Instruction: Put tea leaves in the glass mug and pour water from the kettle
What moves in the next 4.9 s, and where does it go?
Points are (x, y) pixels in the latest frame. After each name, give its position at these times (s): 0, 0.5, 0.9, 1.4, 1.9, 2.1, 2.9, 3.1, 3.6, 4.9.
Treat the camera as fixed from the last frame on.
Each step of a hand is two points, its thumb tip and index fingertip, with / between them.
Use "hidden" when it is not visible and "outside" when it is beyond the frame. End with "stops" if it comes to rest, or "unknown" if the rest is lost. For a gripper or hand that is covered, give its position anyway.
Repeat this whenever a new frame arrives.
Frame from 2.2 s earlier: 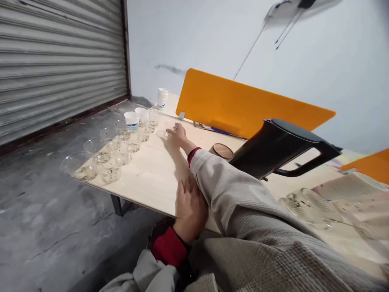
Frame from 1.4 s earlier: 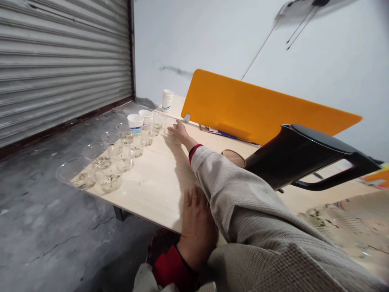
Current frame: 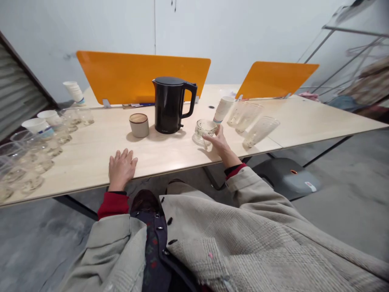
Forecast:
gray ceramic tea canister: (140, 128) (140, 128) (140, 128) (140, 128) (140, 128) (140, 128) (139, 129) (139, 129) (146, 143) (145, 144)
round wooden lid: (138, 118) (138, 118) (138, 118) (138, 118) (138, 118) (138, 118) (138, 119) (137, 119) (144, 131) (156, 120)
left hand: (134, 158)/(133, 152) (135, 158)/(132, 152) (135, 158)/(133, 152) (135, 158)/(133, 152) (135, 159)/(133, 151) (134, 157)/(129, 148) (147, 130)/(130, 114) (146, 128)/(134, 116) (153, 141)/(140, 130) (144, 146)/(122, 129)

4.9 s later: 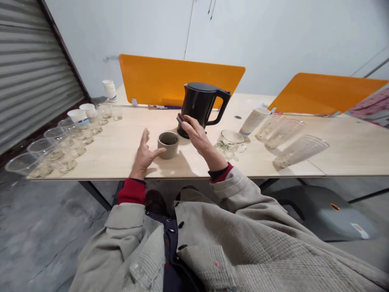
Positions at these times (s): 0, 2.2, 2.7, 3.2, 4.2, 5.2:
round wooden lid: (182, 122) (136, 139) stops
ribbed glass mug: (231, 143) (231, 143) (231, 143) (224, 144) (206, 148) (206, 146)
left hand: (167, 147)/(149, 127) (121, 138)/(117, 134) (127, 140)/(124, 136) (142, 150)/(143, 140) (203, 163)/(190, 139) (202, 155)/(193, 135)
right hand: (180, 122)/(180, 116) (249, 155)/(257, 147) (240, 151)/(249, 144) unknown

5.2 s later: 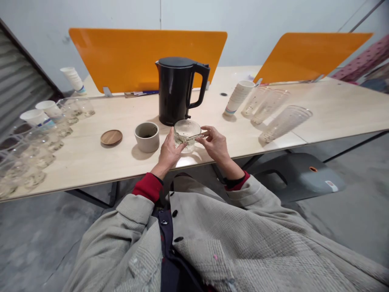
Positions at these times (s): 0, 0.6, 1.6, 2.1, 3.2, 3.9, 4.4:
gray ceramic tea canister: (147, 138) (147, 138) (147, 138) (147, 136) (147, 136) (147, 136) (133, 140)
ribbed glass mug: (187, 135) (188, 125) stops
long golden spoon: (196, 136) (194, 126) (198, 122) stops
clear plastic cup: hidden hidden (294, 116) (290, 115) (262, 97) (230, 98) (166, 129)
stack of clear plastic cups: (285, 123) (285, 123) (285, 123) (277, 125) (250, 113) (247, 115) (247, 115)
left hand: (186, 143)/(175, 123) (182, 147)/(177, 130) (146, 145)/(125, 129) (147, 145)/(127, 129) (150, 145)/(132, 128) (156, 142)/(138, 128) (143, 144)/(123, 131)
right hand: (194, 135)/(200, 129) (193, 128)/(199, 123) (288, 127)/(303, 113) (286, 111)/(282, 113) (255, 107)/(251, 107) (241, 100)/(236, 104) (166, 127)/(164, 131)

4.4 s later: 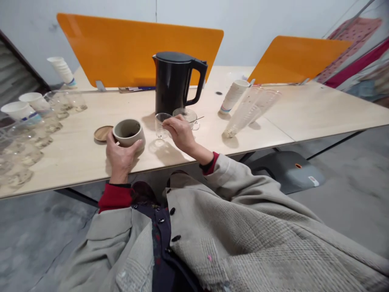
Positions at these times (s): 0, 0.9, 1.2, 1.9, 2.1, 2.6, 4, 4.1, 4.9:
gray ceramic tea canister: (129, 136) (141, 145) (142, 143) stops
long golden spoon: (196, 120) (196, 120) (196, 120) (193, 121) (197, 112) (160, 128) (158, 126) (158, 121) (153, 110)
clear plastic cup: (163, 126) (150, 124) (147, 125) (141, 126) stops
left hand: (140, 140)/(118, 128) (152, 153)/(131, 135) (152, 150)/(132, 135) (134, 150)/(123, 135) (123, 151)/(124, 141) (127, 151)/(127, 147) stops
right hand: (163, 124)/(161, 128) (154, 125)/(143, 121) (197, 116)/(198, 108) (202, 113)/(200, 117) (212, 108)/(209, 111) (174, 120)/(167, 126) (172, 112)/(173, 118) (175, 108)/(175, 113) (167, 107)/(163, 111)

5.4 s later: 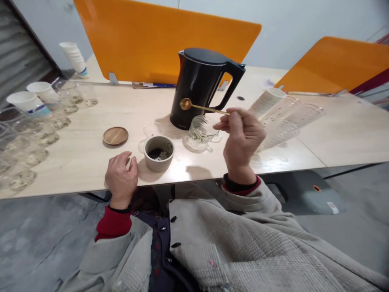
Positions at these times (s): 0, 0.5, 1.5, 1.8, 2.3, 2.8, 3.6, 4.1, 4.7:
gray ceramic tea canister: (159, 154) (159, 154) (159, 154) (159, 154) (159, 154) (159, 154) (160, 155) (159, 157) (115, 139)
round wooden lid: (115, 136) (115, 136) (115, 136) (115, 136) (117, 134) (132, 138) (160, 145) (160, 149) (109, 128)
long golden spoon: (205, 109) (213, 130) (217, 133) stops
left hand: (133, 158)/(133, 154) (134, 158)/(133, 154) (136, 157)/(133, 151) (135, 156)/(133, 150) (126, 138)/(116, 124) unknown
right hand: (233, 111)/(226, 111) (223, 122)/(219, 125) (178, 161)/(178, 148) (194, 161)/(192, 151) (213, 163)/(209, 155) (170, 167)/(173, 144) (158, 164)/(161, 142) (157, 166)/(160, 143) (157, 174)/(156, 149)

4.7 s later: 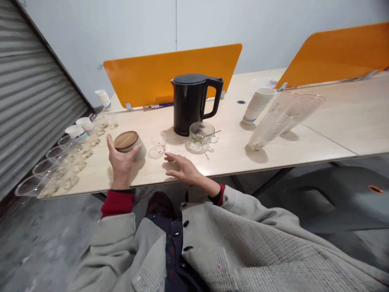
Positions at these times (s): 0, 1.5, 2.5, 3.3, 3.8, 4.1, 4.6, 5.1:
black electric kettle: (190, 103) (190, 103) (190, 103) (190, 103) (190, 106) (189, 109) (187, 117) (191, 140)
gray ceramic tea canister: (131, 148) (154, 130) stops
round wooden lid: (126, 140) (152, 123) stops
left hand: (140, 145)/(110, 132) (153, 150)/(153, 144) (144, 152)/(141, 146) (145, 153)/(143, 148) (145, 153)/(143, 148) (145, 153)/(143, 148) (145, 153)/(143, 148) (167, 163)/(162, 149)
right hand: (164, 174)/(162, 154) (158, 155)/(159, 140) (214, 136)/(215, 136) (243, 139)/(248, 132) (216, 87)/(225, 85) unknown

